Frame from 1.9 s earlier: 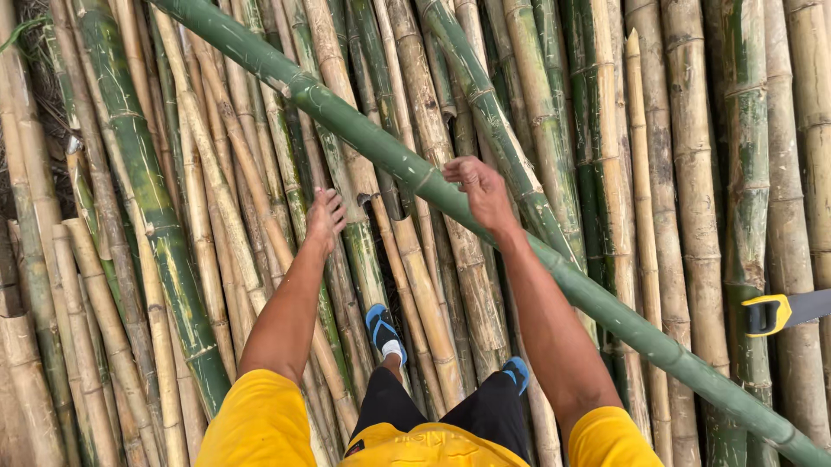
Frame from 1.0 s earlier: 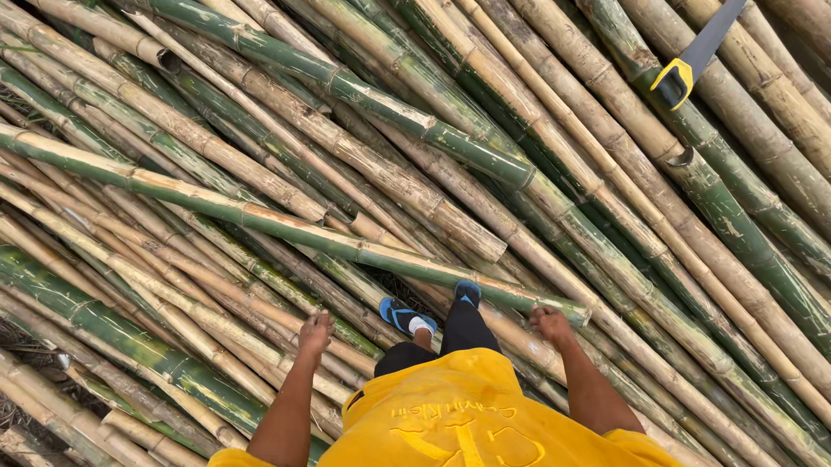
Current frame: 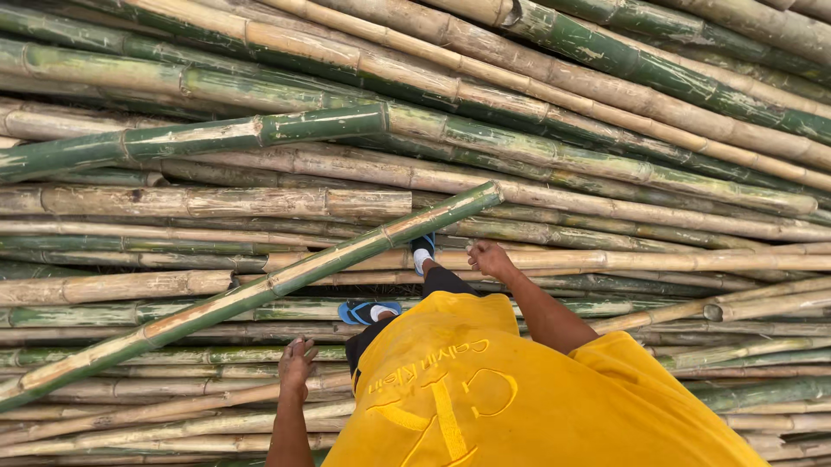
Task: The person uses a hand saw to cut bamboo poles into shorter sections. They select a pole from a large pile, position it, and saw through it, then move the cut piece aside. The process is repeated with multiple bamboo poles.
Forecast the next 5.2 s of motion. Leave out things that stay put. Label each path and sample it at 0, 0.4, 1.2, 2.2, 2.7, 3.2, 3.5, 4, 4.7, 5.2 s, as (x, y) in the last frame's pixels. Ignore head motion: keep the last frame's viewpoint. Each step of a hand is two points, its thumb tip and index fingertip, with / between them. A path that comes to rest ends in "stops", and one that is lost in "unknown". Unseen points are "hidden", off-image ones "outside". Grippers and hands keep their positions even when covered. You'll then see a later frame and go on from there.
dark green scuffed bamboo pole: (195, 139) (195, 139) (195, 139) (195, 139) (195, 139) (195, 139) (286, 139) (281, 223) (196, 209) (196, 209)
thick pale green bamboo pole: (454, 131) (454, 131) (454, 131) (454, 131) (454, 131) (454, 131) (454, 131) (454, 131) (408, 144) (415, 161)
left hand: (300, 330)/(301, 331) (267, 306)/(269, 308) (378, 117)/(375, 126) (369, 101)/(361, 109) (406, 110)/(399, 119) (397, 92)/(382, 85) (390, 95)/(372, 93) (398, 164)/(388, 178) (360, 153)/(369, 152) (375, 158)/(386, 152)
right hand: (465, 246)/(467, 254) (497, 205)/(496, 216) (515, 155)/(506, 161) (479, 103)/(475, 114) (510, 99)/(509, 111) (439, 111)/(439, 121) (467, 139)/(468, 148) (462, 123)/(464, 133) (439, 112)/(445, 121) (460, 121)/(462, 135)

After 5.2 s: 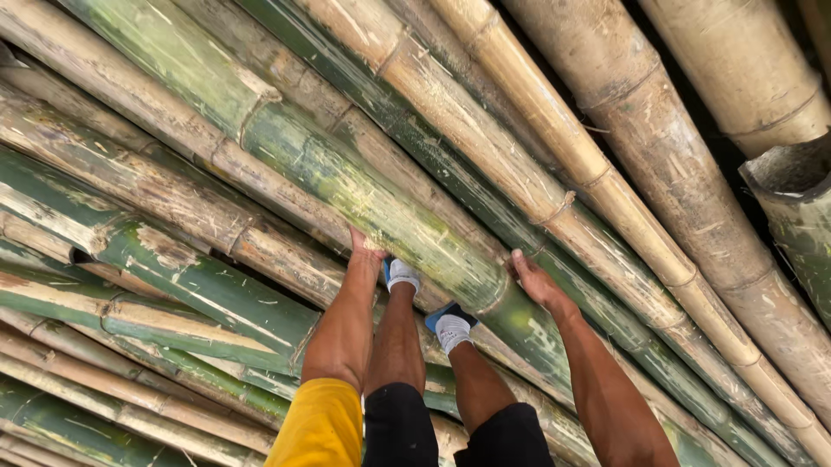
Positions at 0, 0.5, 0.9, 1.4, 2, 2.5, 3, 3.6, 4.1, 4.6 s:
thick pale green bamboo pole: (415, 240) (282, 283) (276, 326) (247, 312) (142, 234) (82, 291) (339, 292) (515, 433) (125, 202) outside
left hand: (348, 214)/(379, 202) (244, 289)/(296, 265) (246, 333)/(299, 311) (27, 287)/(170, 239) (66, 243)/(182, 238) outside (99, 73)/(249, 74) (86, 148)/(233, 103) outside outside
right hand: (512, 260)/(507, 261) (509, 421)/(509, 411) outside/(562, 466) outside outside/(498, 443) outside outside outside unknown

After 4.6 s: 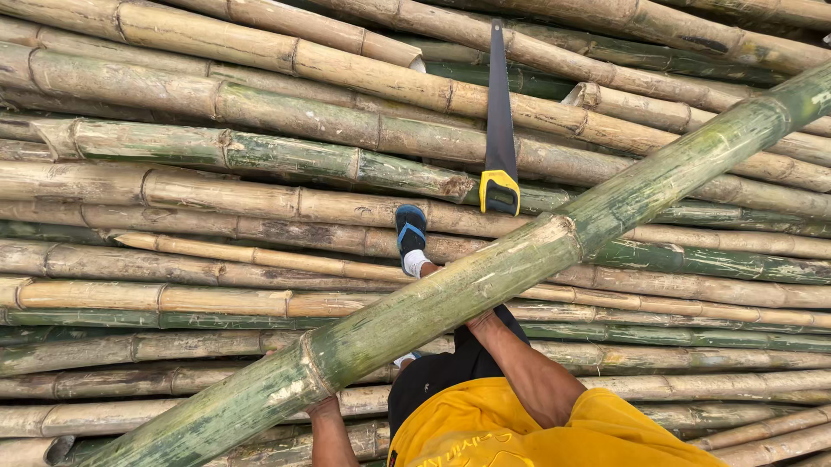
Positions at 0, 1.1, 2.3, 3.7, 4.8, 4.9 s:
thick pale green bamboo pole: (435, 301) (358, 155) (356, 219) (346, 239) (351, 228) (354, 225)
hand saw with a yellow handle: (500, 127) (500, 127) (489, 172) (442, 229) (365, 210) (389, 213)
left hand: (281, 371)/(291, 348) (363, 174)/(335, 141) (376, 231)/(352, 199) stops
right hand: (475, 258)/(439, 254) (359, 134)/(358, 104) (465, 255)/(473, 246) (498, 267)/(494, 262) (392, 234)/(393, 227) (421, 238)/(422, 234)

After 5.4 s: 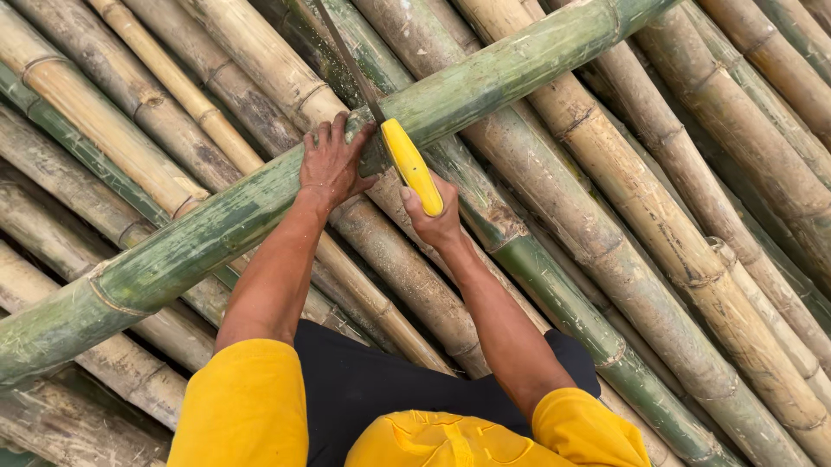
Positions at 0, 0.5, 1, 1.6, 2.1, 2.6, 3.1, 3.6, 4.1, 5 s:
hand saw with a yellow handle: (380, 117) (380, 120) (386, 127) (384, 119) (384, 121) (378, 116) (402, 177) (413, 207) (431, 247) (442, 284)
left hand: (374, 183)/(370, 122) (378, 187)/(373, 125) (380, 192)/(370, 127) (377, 182)/(351, 108) (377, 183)/(352, 109) (375, 187)/(353, 112) (371, 184)/(349, 109) (365, 176)/(342, 99) (368, 178)/(345, 100) (366, 182)/(346, 104)
right hand: (405, 194)/(409, 199) (402, 189)/(408, 192) (409, 198)/(417, 205) (403, 186)/(409, 191) (404, 190)/(411, 196) (393, 176)/(397, 182) (423, 248)/(429, 249) (448, 301)/(448, 275) (467, 337)/(463, 318) (477, 385)/(472, 361)

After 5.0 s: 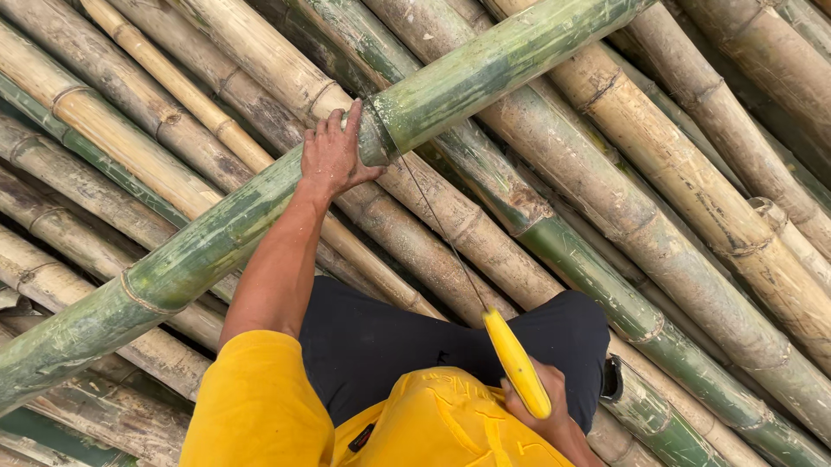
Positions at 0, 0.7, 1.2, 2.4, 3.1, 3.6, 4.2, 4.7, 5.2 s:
hand saw with a yellow handle: (467, 279) (419, 179) (420, 185) (407, 161) (462, 279) (463, 277) (449, 239) (444, 230) (431, 213)
left hand: (384, 178)/(357, 100) (388, 178)/(360, 100) (382, 178)/(357, 97) (382, 170)/(358, 89) (375, 174)/(351, 99) (367, 182)/(364, 111) (368, 177)/(368, 102) (370, 183)/(371, 107) (366, 175)/(365, 93)
right hand: (509, 380)/(502, 356) (451, 262)/(450, 261) (447, 259)/(454, 260) (430, 237)/(433, 240) (495, 363)/(488, 339) (500, 373)/(496, 347) (480, 323)/(478, 307) (472, 310)/(472, 304) (459, 294)/(460, 291)

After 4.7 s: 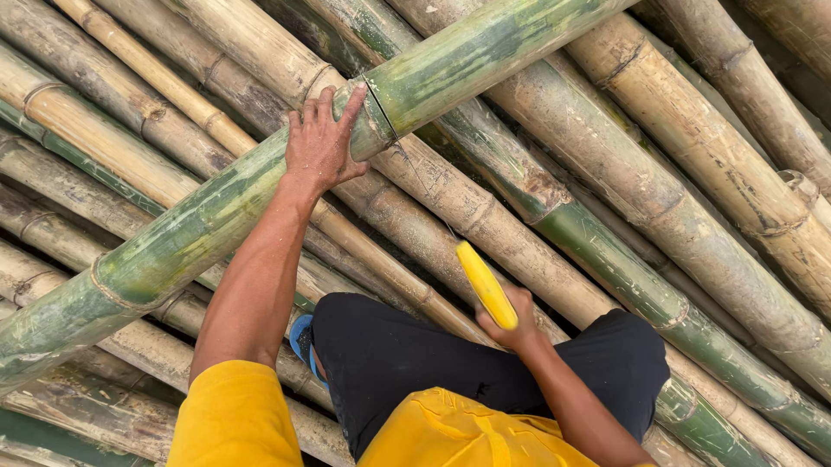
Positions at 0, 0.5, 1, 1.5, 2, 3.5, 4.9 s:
thick pale green bamboo pole: (314, 149) (305, 141) (299, 135) (295, 134) (290, 131) (268, 133) (190, 338)
hand saw with a yellow handle: (444, 221) (429, 203) (414, 170) (409, 154) (415, 162) (437, 185) (392, 175)
left hand: (363, 172)/(359, 89) (357, 164)/(352, 73) (357, 167)/(350, 73) (357, 164)/(350, 64) (354, 158)/(346, 58) (341, 144)/(337, 43) outside
right hand: (477, 304)/(476, 298) (462, 288)/(463, 284) (444, 248)/(447, 248) (440, 232)/(444, 236) (448, 239)/(447, 241) (466, 262)/(468, 263) (360, 263)/(385, 226)

